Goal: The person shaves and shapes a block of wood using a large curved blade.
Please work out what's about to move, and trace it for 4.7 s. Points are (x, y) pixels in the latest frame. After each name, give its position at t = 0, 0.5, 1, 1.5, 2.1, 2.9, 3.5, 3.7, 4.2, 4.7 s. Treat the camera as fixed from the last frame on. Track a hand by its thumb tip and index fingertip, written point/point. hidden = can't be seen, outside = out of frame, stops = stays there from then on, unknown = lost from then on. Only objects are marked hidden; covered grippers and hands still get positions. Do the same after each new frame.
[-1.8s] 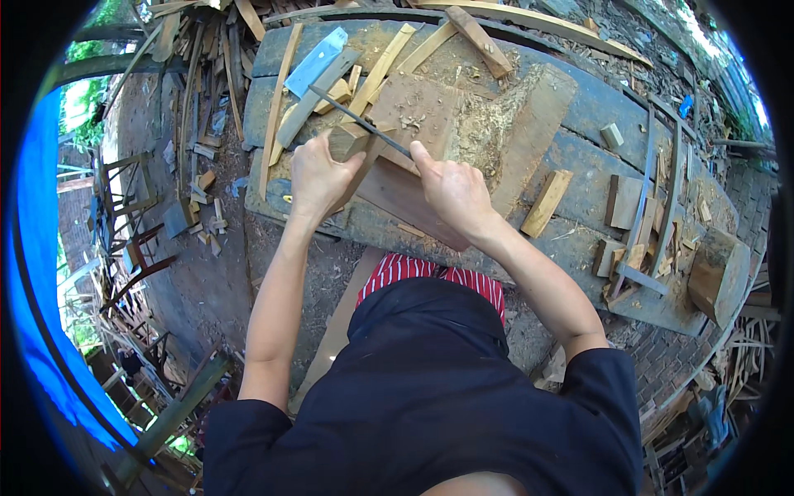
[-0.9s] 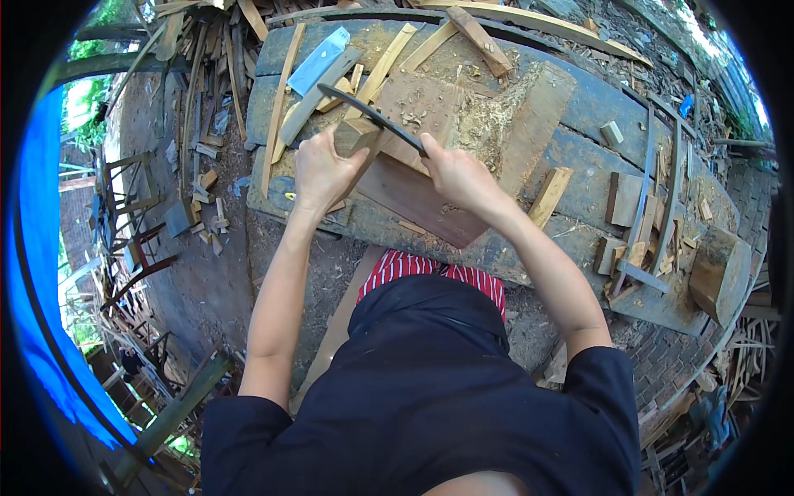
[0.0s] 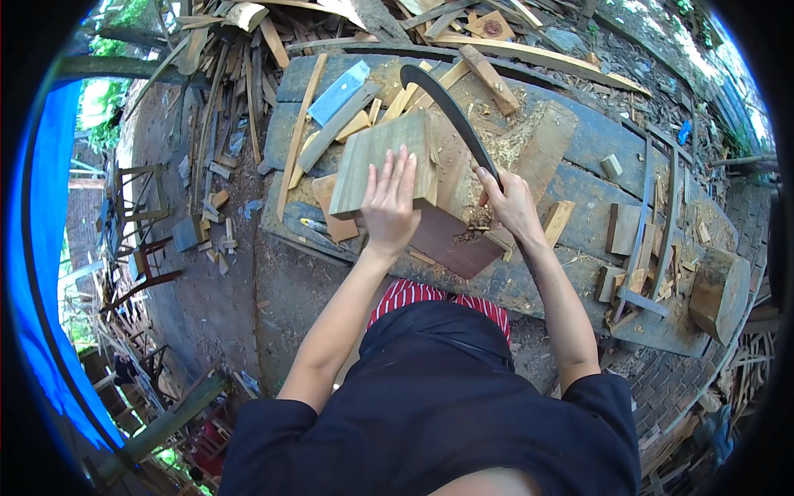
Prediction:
thick wooden block: (382, 164) (412, 172) (389, 199) (372, 178) (367, 183) (376, 181) (364, 182) (373, 179) stops
large curved blade with long handle: (479, 151) (512, 174) (509, 179) (408, 167) (408, 171) (423, 161) (395, 164) (405, 168) (410, 162) (412, 168)
left hand: (408, 194)/(409, 154) (422, 167)/(396, 107) (372, 212)/(366, 187) (366, 196)/(348, 171) (366, 201)/(351, 167) (366, 206)/(351, 173) (364, 202)/(345, 175) (368, 200)/(350, 172) (372, 197)/(360, 173) (375, 199)/(361, 176)
right hand: (480, 171)/(483, 187) (515, 199)/(514, 199) (512, 205)/(514, 198) (435, 203)/(430, 180) (437, 208)/(430, 185) (436, 196)/(438, 185) (411, 192)/(417, 179) (427, 200)/(425, 180) (435, 200)/(430, 182) (439, 201)/(435, 185)

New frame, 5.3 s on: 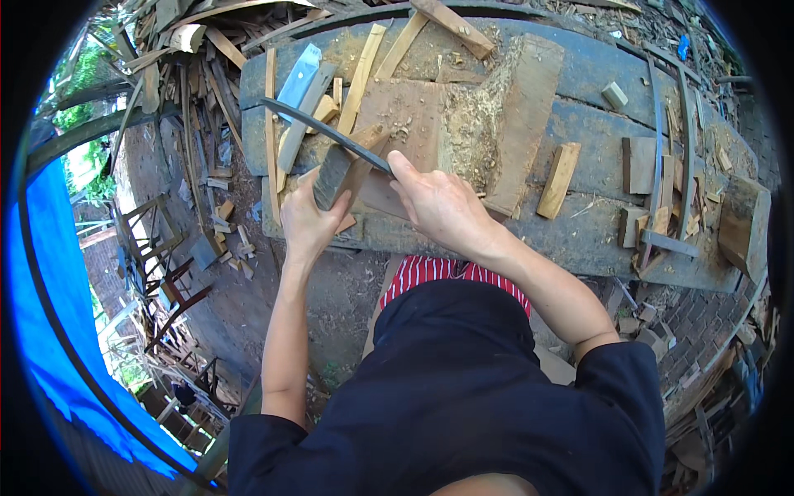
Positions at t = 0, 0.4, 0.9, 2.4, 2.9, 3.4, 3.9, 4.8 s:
large curved blade with long handle: (372, 157) (375, 149) (364, 161) (388, 141) (380, 146) (402, 129) (390, 155) (391, 154)
right hand: (407, 179)/(411, 165) (404, 175)/(410, 159) (391, 187)/(393, 167) (419, 169)/(415, 151) (412, 166)/(413, 154) (422, 153)/(419, 145) (414, 174)/(418, 161) (424, 175)/(417, 159)

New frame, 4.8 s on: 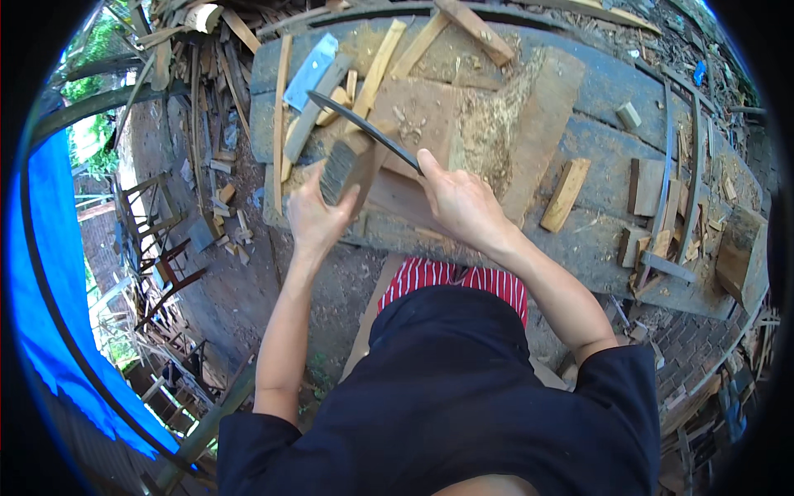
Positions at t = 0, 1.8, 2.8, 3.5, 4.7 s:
thick wooden block: (355, 165) (359, 153) (355, 158) (355, 153) (371, 179)
large curved blade with long handle: (402, 153) (414, 137) (424, 138) (426, 139) (405, 143)
left hand: (358, 184)/(332, 160) (357, 175)/(331, 149) (356, 175)/(323, 150) (358, 176)/(323, 151) (368, 203)/(349, 178)
right hand: (434, 178)/(428, 160) (433, 159)/(438, 148) (441, 161)/(444, 152) (433, 166)/(439, 160) (431, 183)/(423, 162)

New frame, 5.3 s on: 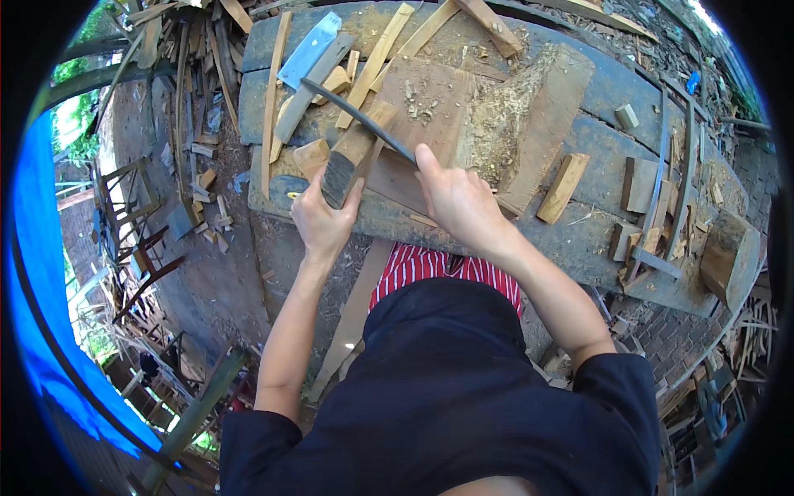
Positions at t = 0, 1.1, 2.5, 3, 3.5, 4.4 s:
large curved blade with long handle: (397, 145) (400, 150) (413, 121) (403, 141) (404, 134) (474, 111)
right hand: (428, 181)/(419, 159) (432, 183)/(426, 157) (431, 163)/(428, 147) (438, 174)/(431, 154) (433, 168)/(431, 153) (426, 126)/(421, 111)

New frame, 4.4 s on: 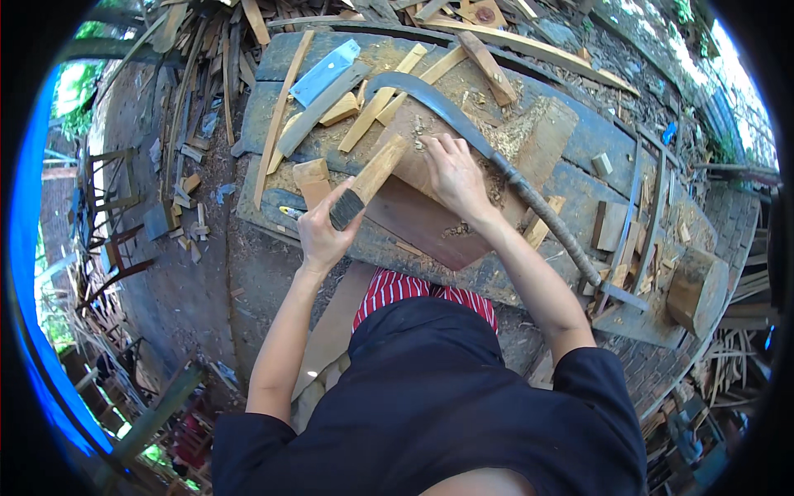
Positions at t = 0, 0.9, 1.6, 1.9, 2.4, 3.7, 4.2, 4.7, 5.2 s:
thick wooden block: (368, 181) (371, 183) (370, 175) (369, 175) (378, 178) (416, 206) (417, 188) stops
short pencil-like stick: hidden (382, 176) (395, 160) (389, 156) (398, 154) hidden hidden hidden hidden
left hand: (360, 210)/(347, 182) (369, 214)/(355, 178) (369, 203)/(355, 177) (368, 202)/(353, 176) (374, 204)/(360, 174) (392, 239)/(388, 205) (385, 216)/(377, 166) (360, 188)/(381, 180) (351, 183)/(380, 171)
right hand: (428, 157)/(425, 144) (389, 181)/(392, 178) (404, 162)/(410, 161) (405, 169)/(385, 153) (401, 146)/(410, 144) (450, 200)/(465, 174) (455, 179)/(455, 164) (483, 157)/(459, 165) (486, 153)/(461, 162)

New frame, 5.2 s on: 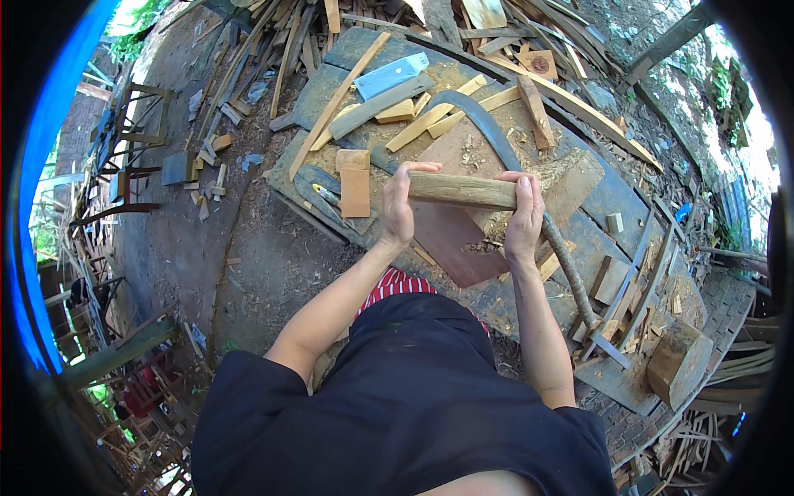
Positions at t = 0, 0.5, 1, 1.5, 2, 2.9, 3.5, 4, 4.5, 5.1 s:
thick wooden block: (462, 191) (445, 199) (422, 165) (433, 157) (426, 156) (436, 155) (435, 154) stops
large curved blade with long handle: (520, 174) (520, 174) (519, 179) (492, 168) (468, 152) (471, 163) (473, 163) (467, 167) (469, 162) (475, 150)
left hand: (408, 171)/(433, 170) (434, 214)/(423, 190) (416, 175)/(402, 160) (432, 168)/(417, 140) (430, 163)/(417, 139) (437, 161)/(430, 135) (431, 165)/(422, 139) (432, 165)/(418, 135) (429, 165)/(419, 138) (436, 162)/(421, 131)
right hand: (528, 178)/(504, 182) (503, 156)/(487, 163) (505, 179)/(514, 166) (502, 190)/(502, 180) (480, 194)/(477, 168) (480, 191)/(481, 182) (469, 192)/(475, 183) (472, 194)/(475, 185) (478, 197)/(478, 182) (476, 182)/(479, 172)

